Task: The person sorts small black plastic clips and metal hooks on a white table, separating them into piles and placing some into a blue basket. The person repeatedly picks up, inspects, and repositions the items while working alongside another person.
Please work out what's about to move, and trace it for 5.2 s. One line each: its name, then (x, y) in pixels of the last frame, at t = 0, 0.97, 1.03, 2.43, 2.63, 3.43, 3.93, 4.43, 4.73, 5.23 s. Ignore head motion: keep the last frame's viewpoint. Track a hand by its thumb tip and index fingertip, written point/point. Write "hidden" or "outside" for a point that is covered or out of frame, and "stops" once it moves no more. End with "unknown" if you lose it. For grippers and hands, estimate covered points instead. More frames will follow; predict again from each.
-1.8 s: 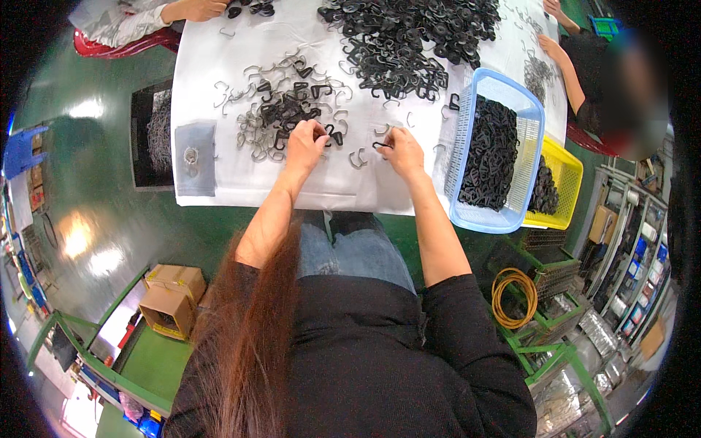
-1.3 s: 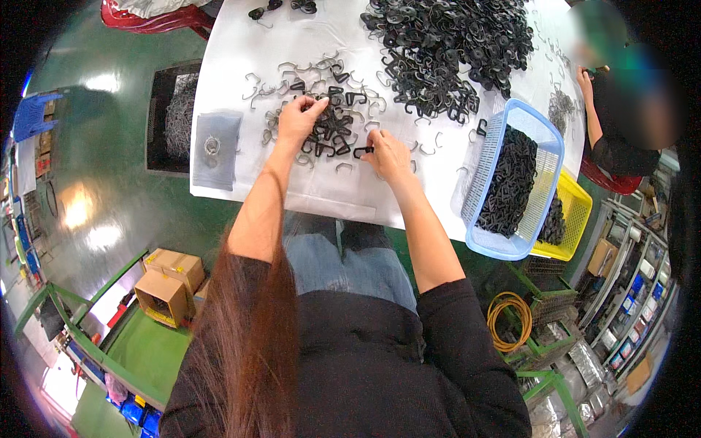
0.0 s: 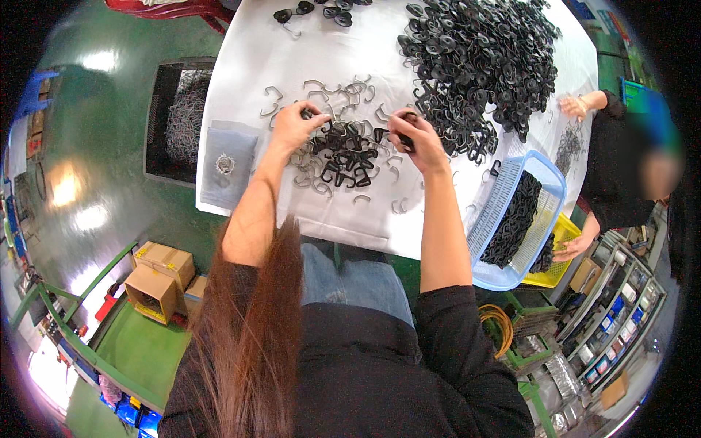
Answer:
handful of black plastic clips: (406, 129) (371, 133) (371, 133) (441, 177) (497, 209) hidden hidden hidden hidden hidden
handful of black plastic clips: (308, 114) (336, 128) (336, 128) (336, 146) (370, 159) (467, 194) hidden hidden hidden hidden
left hand: (328, 117)/(317, 116) (354, 133)/(337, 122) (350, 131)/(331, 120) (334, 128)/(343, 126) (375, 144)/(383, 142) (479, 196)/(480, 185) (524, 214)/(521, 195) (260, 182)/(279, 167) (285, 127)/(282, 117) (342, 135)/(334, 129)
right hand: (388, 121)/(389, 122) (362, 139)/(379, 134) (361, 135)/(377, 130) (429, 170)/(433, 175) (490, 197)/(488, 199) (483, 212)/(488, 204) (450, 210)/(453, 207) (418, 155)/(417, 141) (396, 121)/(398, 109) (385, 147)/(396, 130)

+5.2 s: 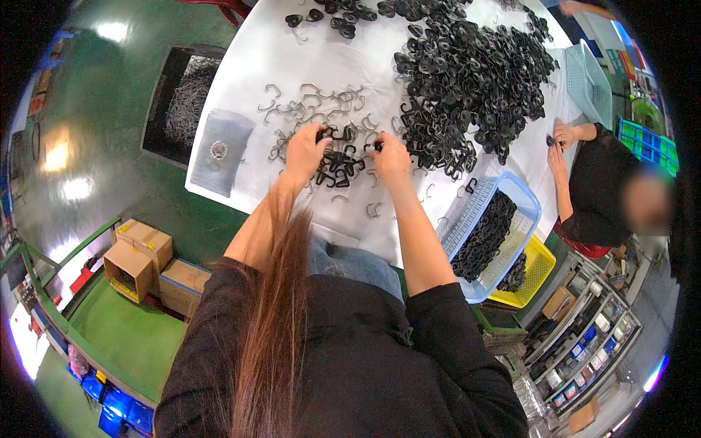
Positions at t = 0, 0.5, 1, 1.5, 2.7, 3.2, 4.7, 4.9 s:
handful of black plastic clips: (323, 135) (334, 133) (263, 144) (316, 148) (307, 144) (282, 149) (290, 173) (279, 191)
handful of black plastic clips: (376, 146) (404, 171) (343, 155) (383, 159) (367, 172) (395, 186) (315, 147) (376, 175)
left hand: (330, 138)/(323, 131) (344, 135)/(334, 130) (267, 124)/(272, 130) (326, 153)/(323, 146) (323, 150)/(319, 146) (281, 130)/(292, 125) (295, 176)/(296, 171) (279, 171)/(288, 183)
right hand: (368, 154)/(381, 140) (407, 166)/(406, 162) (341, 159)/(351, 149) (371, 158)/(377, 151) (363, 178)/(373, 167) (380, 171)/(378, 169) (317, 154)/(325, 150) (362, 159)/(358, 155)

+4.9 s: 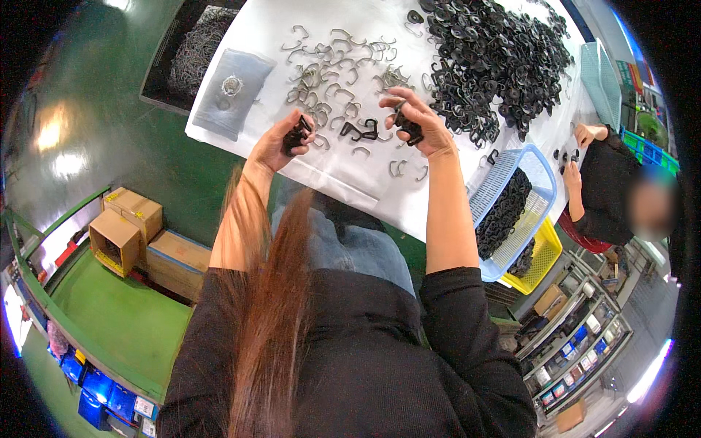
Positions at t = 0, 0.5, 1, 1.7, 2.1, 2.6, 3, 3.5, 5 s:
pile of metal hooks: (334, 79) (334, 79) (334, 79) (334, 79) (341, 78) (336, 73) (331, 77) (325, 109) (304, 82)
handful of black plastic clips: (297, 134) (345, 128) (409, 150) hidden hidden hidden hidden hidden hidden
handful of black plastic clips: (409, 125) (373, 125) hidden hidden hidden hidden hidden hidden hidden
left hand: (300, 111)/(308, 127) (344, 135)/(345, 120) (412, 159)/(404, 152) (454, 194)/(474, 182) (393, 125)/(406, 107) (371, 113)/(382, 88) (329, 45)/(329, 23) (327, 58)/(332, 45) (337, 118)/(347, 102)
right hand: (396, 105)/(390, 102) (362, 133)/(378, 130) (505, 205)/(506, 209) (500, 258)/(503, 257) (477, 216)/(480, 212) (390, 136)/(410, 119) (354, 71)/(367, 47) (315, 93)/(319, 67) (436, 130)/(442, 125)

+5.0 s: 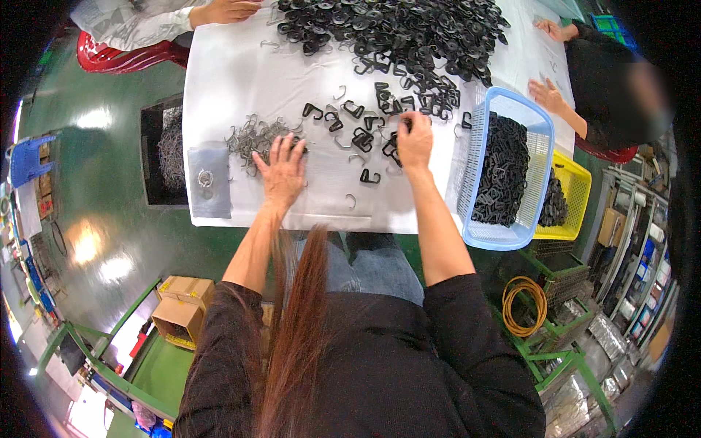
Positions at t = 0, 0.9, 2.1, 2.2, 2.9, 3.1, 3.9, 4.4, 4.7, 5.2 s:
handful of black plastic clips: hidden (399, 119) (429, 129) (434, 133) (397, 152) (343, 121) (485, 171) hidden hidden hidden
handful of black plastic clips: hidden (319, 131) (332, 130) (334, 131) (363, 164) (364, 161) hidden hidden hidden hidden
left hand: (304, 161)/(304, 143) (318, 128)/(321, 124) (343, 130)/(337, 133) (340, 130)/(333, 132) (369, 177)/(366, 170) (363, 171)/(359, 164) (417, 157)/(404, 152) (453, 165)/(452, 147) (272, 201)/(282, 192) (281, 156)/(271, 145)
right hand: (395, 126)/(398, 118) (393, 118)/(394, 115) (432, 107)/(426, 109) (437, 113)/(430, 115) (385, 134)/(380, 147) (340, 119)/(347, 111) (483, 156)/(481, 167) (507, 168)/(510, 163) (503, 164)/(503, 164) (507, 144)/(510, 147)

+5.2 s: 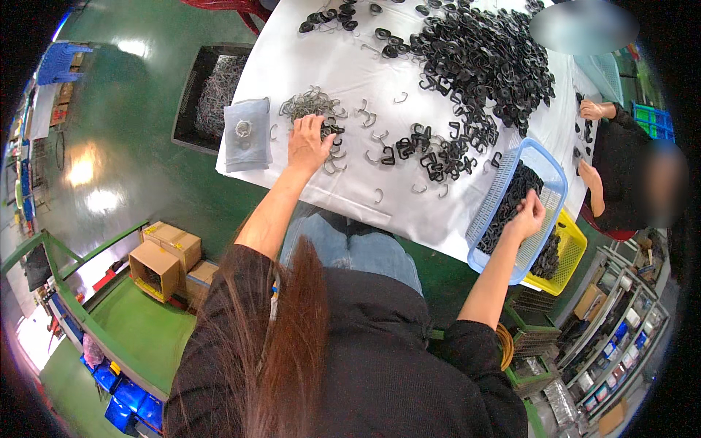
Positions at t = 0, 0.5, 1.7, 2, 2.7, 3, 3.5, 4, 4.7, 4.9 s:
handful of black plastic clips: (331, 128) (327, 122) (324, 117) (360, 133) (362, 134) (386, 147) (371, 141) (352, 160) hidden hidden
handful of black plastic clips: hidden hidden (395, 126) (428, 134) (417, 141) (418, 148) (425, 167) (396, 165) hidden hidden
left hand: (328, 134)/(323, 121) (327, 131)/(323, 116) (322, 113)/(322, 111) (367, 121)/(368, 121) (372, 115)/(373, 122) (395, 145)/(382, 141) (378, 144)/(371, 141) (356, 160)/(348, 160) (415, 213)/(435, 207) (357, 181)/(376, 169)
right hand: (526, 190)/(527, 193) (336, 138)/(344, 125) (403, 132)/(403, 132) (429, 133)/(436, 135) (417, 143)/(428, 134) (417, 151)/(427, 144) (413, 160)/(414, 158) (396, 170)/(402, 163) (493, 200)/(505, 190) (439, 165)/(460, 152)

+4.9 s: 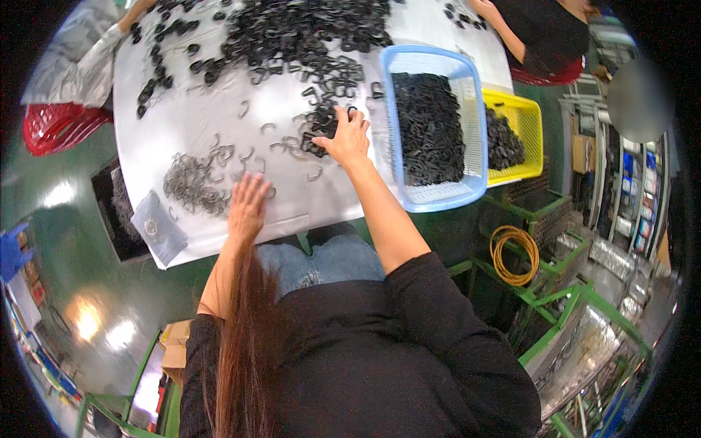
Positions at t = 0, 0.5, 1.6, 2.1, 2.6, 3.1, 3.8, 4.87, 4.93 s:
handful of black plastic clips: hidden (223, 144) (218, 155) (268, 137) (277, 128) hidden hidden hidden hidden
handful of black plastic clips: hidden hidden (296, 103) (309, 90) (353, 106) hidden hidden hidden hidden
left hand: (263, 203)/(269, 182) (232, 165)/(223, 151) (213, 142)/(219, 140) (280, 139)/(254, 134) (292, 121)/(289, 121) (317, 130)/(306, 119) (318, 142)/(308, 127) (308, 159)/(297, 148) (312, 161)/(301, 148)
right hand: (322, 138)/(334, 111) (316, 125)/(315, 117) (291, 102)/(304, 94) (310, 92)/(322, 93) (342, 102)/(351, 104) (362, 127)/(372, 124) (362, 125)/(359, 123) (345, 128)/(343, 132) (336, 131)/(339, 131)

